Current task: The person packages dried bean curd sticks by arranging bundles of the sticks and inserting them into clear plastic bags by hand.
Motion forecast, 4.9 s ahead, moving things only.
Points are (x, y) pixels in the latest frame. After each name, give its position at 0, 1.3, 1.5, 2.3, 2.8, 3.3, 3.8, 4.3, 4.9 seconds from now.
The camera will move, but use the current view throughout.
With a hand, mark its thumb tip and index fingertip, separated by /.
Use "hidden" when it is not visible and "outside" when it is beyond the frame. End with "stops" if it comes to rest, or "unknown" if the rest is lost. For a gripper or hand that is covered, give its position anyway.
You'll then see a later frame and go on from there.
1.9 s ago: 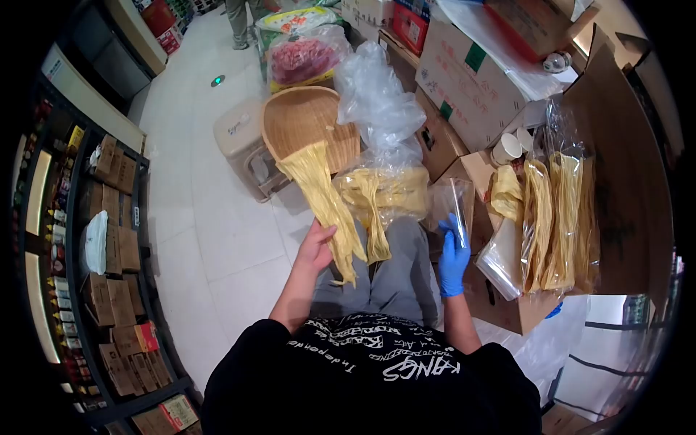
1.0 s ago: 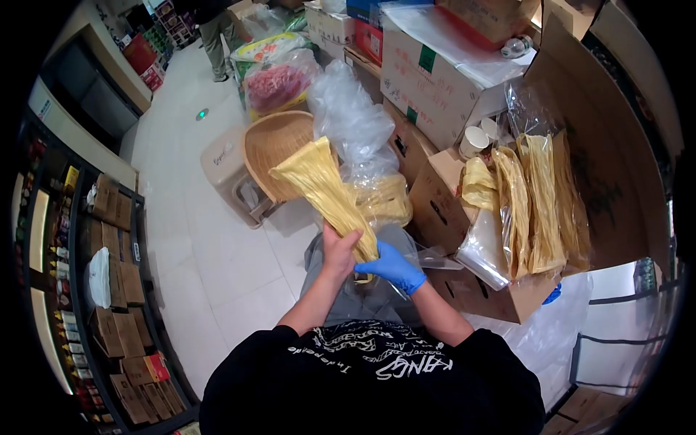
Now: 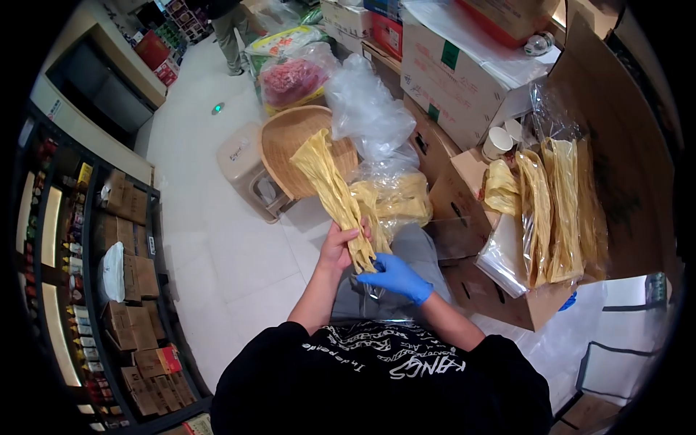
long yellow dried bean curd sheet: (338, 199) (333, 220) (326, 225) (323, 232) (340, 231) (328, 227) (315, 212) (320, 213) (311, 213)
shorter yellow dried bean curd sheet: (370, 217) (370, 217) (370, 217) (370, 217) (370, 217) (374, 232) (368, 243) (355, 223) (348, 219)
clear plastic packaging bag: (386, 294) (583, 198) (535, 186) (396, 189) (404, 230) hidden hidden hidden hidden
left hand: (356, 232)/(355, 205) (341, 263)/(345, 235) (337, 260)/(339, 235) (334, 262)/(337, 242) (352, 258)/(352, 241) (345, 247)/(344, 234) (335, 229)/(325, 214) (338, 226)/(332, 211) (335, 245)/(334, 222)
right hand: (363, 275)/(366, 266) (583, 230)/(601, 209) (533, 233)/(549, 196) (425, 173)/(420, 153) (433, 223)/(448, 201) (378, 264)/(385, 253) (399, 257)/(390, 254) (375, 280)/(375, 275) (373, 281)/(375, 276)

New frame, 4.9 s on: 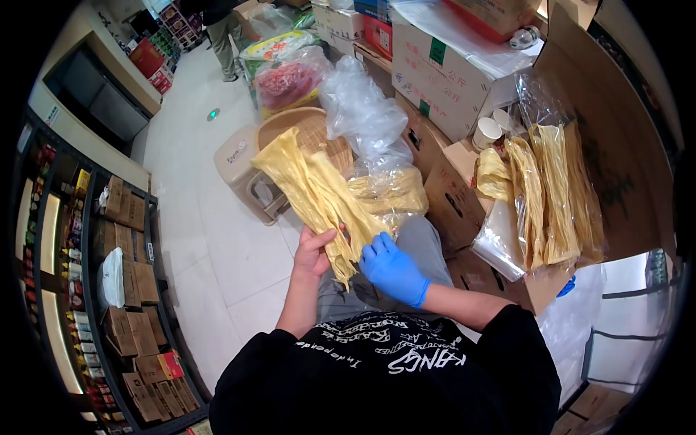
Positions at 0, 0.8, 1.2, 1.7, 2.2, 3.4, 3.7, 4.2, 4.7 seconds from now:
long yellow dried bean curd sheet: (310, 202) (297, 206) (282, 215) (295, 209) (293, 210) (305, 193) (332, 185) (336, 189) (294, 213)
shorter yellow dried bean curd sheet: (346, 207) (339, 209) (341, 199) (348, 215) (348, 221) (343, 225) (347, 219) (353, 223) (306, 233)
left hand: (334, 232)/(332, 211) (323, 230)/(324, 206) (328, 253)/(319, 212) (338, 242)/(324, 212) (336, 243)/(324, 213) (337, 204)/(335, 195) (360, 219)/(356, 205) (350, 218)/(342, 197) (321, 252)/(307, 223)
right hand: (373, 267)/(375, 262) (376, 283)/(373, 274) (376, 281)/(375, 274) (369, 288)/(362, 278) (371, 249)/(377, 240) (366, 248)/(365, 240) (365, 237)/(362, 228) (368, 227)/(369, 223) (428, 244)/(431, 240)

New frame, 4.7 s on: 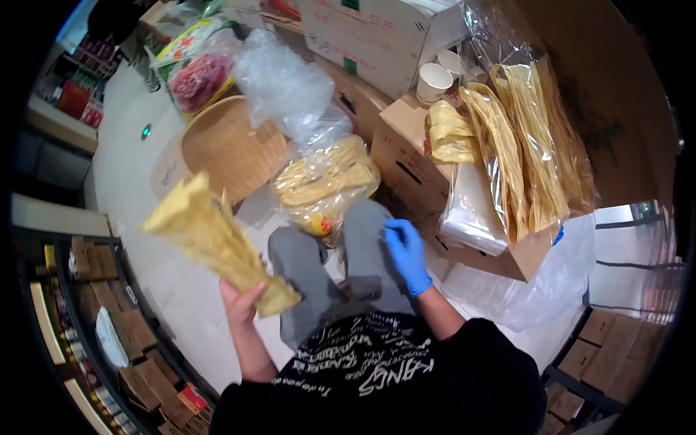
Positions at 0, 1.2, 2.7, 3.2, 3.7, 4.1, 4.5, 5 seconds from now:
long yellow dried bean curd sheet: (221, 248) (239, 272) (224, 338) (221, 351) (251, 335) (261, 323) (285, 315) (314, 303)
shorter yellow dried bean curd sheet: (246, 259) (265, 269) (250, 349) (258, 351) (285, 361) (286, 357) (299, 344) (321, 331)
clear plastic packaging bag: hidden (387, 203) (315, 285) (300, 309) (310, 339) (310, 335) (326, 334) (289, 321)
left hand: (263, 285)/(240, 252) (274, 293)/(264, 266) (250, 364)/(240, 334) (273, 377)/(238, 327) (309, 383)/(281, 341) (307, 379)/(290, 339) (323, 366)/(308, 333) (342, 347)/(327, 314)
right hand: (386, 233)/(389, 226) (403, 217)/(403, 210) (381, 251)/(381, 248) (329, 297)/(336, 297) (303, 344)/(316, 337) (311, 338)/(320, 333) (322, 338)/(320, 303) (318, 333)/(309, 289)

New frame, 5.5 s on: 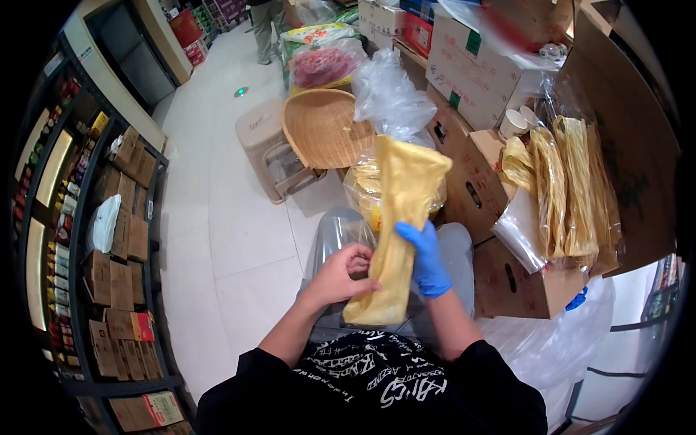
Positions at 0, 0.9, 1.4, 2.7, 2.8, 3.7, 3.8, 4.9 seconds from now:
long yellow dried bean curd sheet: (399, 231) (455, 284) (448, 280) (448, 254) (448, 257) (457, 275) (449, 282) (422, 289)
shorter yellow dried bean curd sheet: (390, 265) (461, 298) (456, 295) (459, 263) (459, 264) (463, 290) (457, 296) (430, 302)
clear plastic packaging bag: (340, 239) (343, 242) (341, 246) (340, 250) (339, 251) (328, 261) (329, 260) (331, 250)
left hand: (380, 273)/(373, 263) (391, 245)/(381, 214) (391, 244)/(380, 218) (375, 241)/(374, 232) (375, 241)/(373, 232) (371, 240)/(368, 232) (377, 241)/(374, 234) (365, 248)/(360, 237)
right hand: (397, 229)/(396, 209) (440, 280)/(462, 260) (432, 277)/(455, 253) (439, 266)/(445, 237) (441, 267)/(445, 239) (436, 270)/(454, 240) (425, 271)/(444, 254) (398, 286)/(420, 260)

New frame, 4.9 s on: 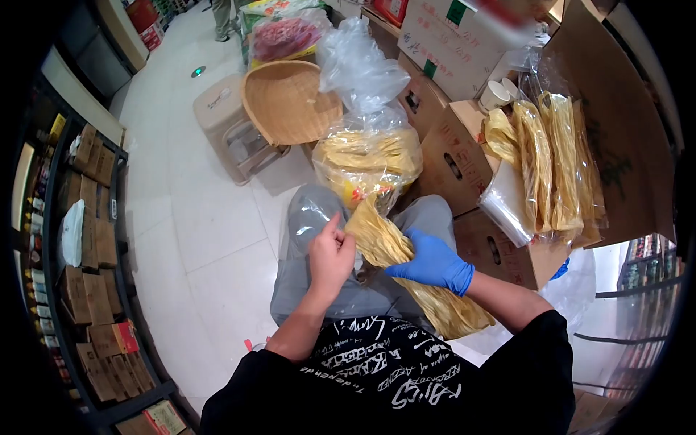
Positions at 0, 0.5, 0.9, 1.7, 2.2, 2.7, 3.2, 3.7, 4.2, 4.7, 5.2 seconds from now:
long yellow dried bean curd sheet: (413, 272) (404, 267) (395, 256) (397, 267) (402, 259) (403, 256) (400, 260) (392, 265) (389, 286) (386, 311) (387, 315)
shorter yellow dried bean curd sheet: (423, 285) (408, 275) (397, 263) (397, 272) (399, 266) (401, 262) (402, 265) (401, 272) (401, 293) (399, 317) (399, 323)
clear plastic packaging bag: (310, 237) (310, 227) (310, 236) (316, 242) (319, 259) (317, 254) (314, 259) (314, 260) (286, 248) (293, 281) (302, 285)
left hand: (347, 231)/(339, 219) (334, 220)/(330, 213) (329, 229)/(328, 222) (335, 236)/(333, 208) (333, 234)/(338, 212) (335, 222)/(339, 219) (336, 224)/(336, 226) (331, 216)/(333, 217) (341, 241)/(339, 247) (332, 259)/(332, 270) (337, 253)/(333, 267)
right hand: (389, 271)/(407, 240) (388, 279)/(402, 245) (388, 271)/(403, 238) (391, 284)/(404, 252) (395, 278)/(399, 241) (395, 273)/(396, 235) (394, 277)/(393, 239) (388, 284)/(379, 224) (388, 301)/(373, 249) (374, 319)/(364, 276) (367, 322)/(355, 292)

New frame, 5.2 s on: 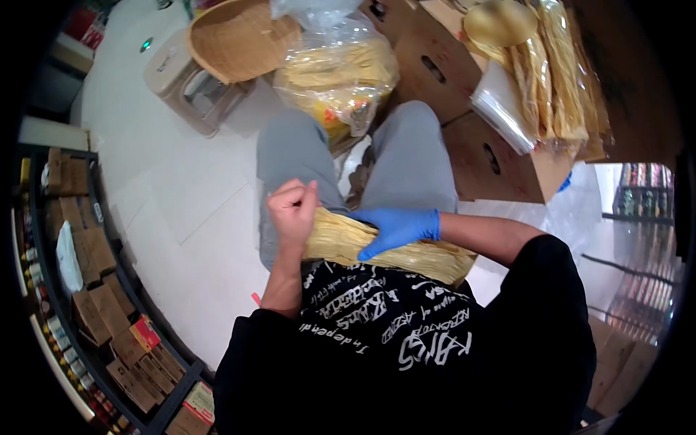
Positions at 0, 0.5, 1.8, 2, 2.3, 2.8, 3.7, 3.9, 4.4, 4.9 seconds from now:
long yellow dried bean curd sheet: (383, 246) (391, 223) (383, 220) (384, 218) (383, 220) (385, 220) (379, 195) (368, 195) (432, 160) (407, 121)
shorter yellow dried bean curd sheet: (398, 253) (407, 232) (399, 227) (399, 226) (399, 228) (401, 228) (397, 212) (388, 209) (442, 183) (412, 147)
clear plastic packaging bag: (281, 228) (296, 219) (286, 221) (286, 222) (285, 219) (284, 220) hidden hidden (243, 211) (243, 211)
left hand: (312, 183)/(311, 200) (309, 179)/(326, 165) (295, 175)/(298, 165) (293, 175)/(295, 166) (302, 168)/(305, 160) (320, 168)/(320, 168) (275, 148)/(257, 125) (236, 168)/(210, 178) (242, 251)/(248, 251) (323, 254)/(332, 226)
right hand: (361, 258)/(342, 224) (374, 239)/(360, 213) (365, 238)/(340, 186) (363, 238)/(338, 187) (365, 244)/(335, 200) (369, 236)/(345, 184) (362, 216)/(330, 179) (355, 212)/(328, 164) (428, 155)/(413, 135) (398, 102)/(401, 100)

